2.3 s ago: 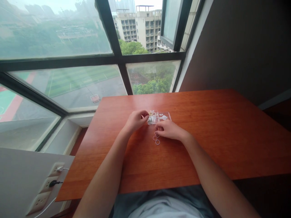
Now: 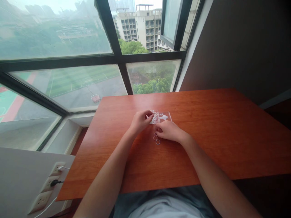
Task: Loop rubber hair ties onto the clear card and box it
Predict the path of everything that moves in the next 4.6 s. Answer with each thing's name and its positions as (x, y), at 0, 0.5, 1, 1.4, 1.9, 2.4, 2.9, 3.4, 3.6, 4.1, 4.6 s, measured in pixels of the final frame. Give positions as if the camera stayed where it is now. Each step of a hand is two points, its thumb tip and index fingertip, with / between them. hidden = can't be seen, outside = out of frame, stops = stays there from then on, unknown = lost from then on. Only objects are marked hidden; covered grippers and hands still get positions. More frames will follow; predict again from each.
small pale rubber hair tie: (157, 134) (158, 118) (158, 118) (157, 118) (156, 119) hidden hidden hidden hidden hidden hidden
small pale rubber hair tie: (156, 137) (156, 137) (156, 137) (156, 137) (156, 137) (155, 137) (158, 123) (159, 118) (159, 119) (158, 119) (156, 119)
left hand: (153, 116)/(153, 117) (154, 117)/(155, 118) (159, 118)/(157, 120) (155, 117)/(156, 119) (151, 116)/(152, 116) (151, 116)/(152, 116) (151, 116)/(153, 116) (159, 118)/(158, 120) (159, 119)/(159, 121) (153, 117)/(154, 116) (151, 115)/(152, 115)
right hand: (158, 132)/(158, 134) (161, 118)/(160, 118) (160, 118)/(159, 117) (161, 118)/(159, 117) (161, 119)/(160, 118) (157, 136)/(156, 137) (160, 125)/(160, 125) (161, 119)/(161, 118) (160, 119)/(160, 118) (162, 119)/(161, 117) (161, 123)/(159, 124)

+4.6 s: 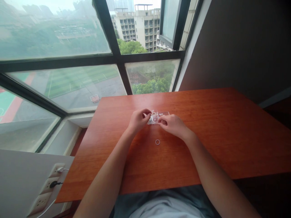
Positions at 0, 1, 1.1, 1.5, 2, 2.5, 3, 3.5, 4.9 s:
small pale rubber hair tie: (157, 142) (159, 129) (158, 126) (158, 117) (157, 118) (157, 119) hidden hidden hidden
left hand: (150, 115)/(152, 115) (151, 116)/(152, 116) (151, 116)/(152, 116) (157, 118)/(157, 119) (154, 117)/(154, 118) (152, 117)/(153, 117) (151, 113)/(148, 111) (153, 125)/(150, 111) (156, 125)/(152, 111)
right hand: (161, 123)/(159, 124) (160, 128)/(162, 128) (160, 126)/(161, 126) (160, 119)/(160, 118) (162, 117)/(161, 117) (162, 117)/(162, 116) (168, 114)/(167, 115) (170, 117)/(171, 119) (158, 123)/(157, 114)

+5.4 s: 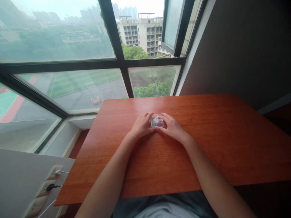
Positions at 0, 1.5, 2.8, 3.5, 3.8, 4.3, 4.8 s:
small clear plastic box with hinged lid: (157, 122) (157, 122) (158, 119) (165, 113) (180, 111) stops
left hand: (157, 129)/(154, 114) (156, 130)/(155, 118) (154, 122)/(153, 115) (152, 123)/(153, 116) (152, 123)/(153, 118) (153, 123)/(154, 120) (157, 131)/(163, 127)
right hand: (158, 127)/(157, 117) (160, 128)/(157, 118) (162, 124)/(161, 115) (163, 119)/(169, 118) (176, 115)/(182, 114) (175, 116)/(183, 114) (152, 128)/(155, 135)

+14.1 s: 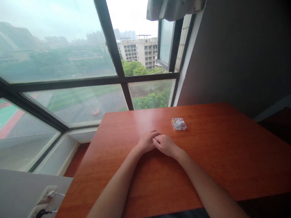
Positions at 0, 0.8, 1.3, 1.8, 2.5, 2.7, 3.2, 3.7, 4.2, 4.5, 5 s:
right hand: (153, 140)/(155, 146) (153, 140)/(155, 146) (153, 140)/(156, 146) (153, 140)/(156, 146) (153, 140)/(155, 146) (153, 140)/(155, 146) (153, 140)/(155, 145) (153, 140)/(155, 145) (153, 140)/(155, 145) (153, 140)/(155, 145) (159, 135)/(159, 138)

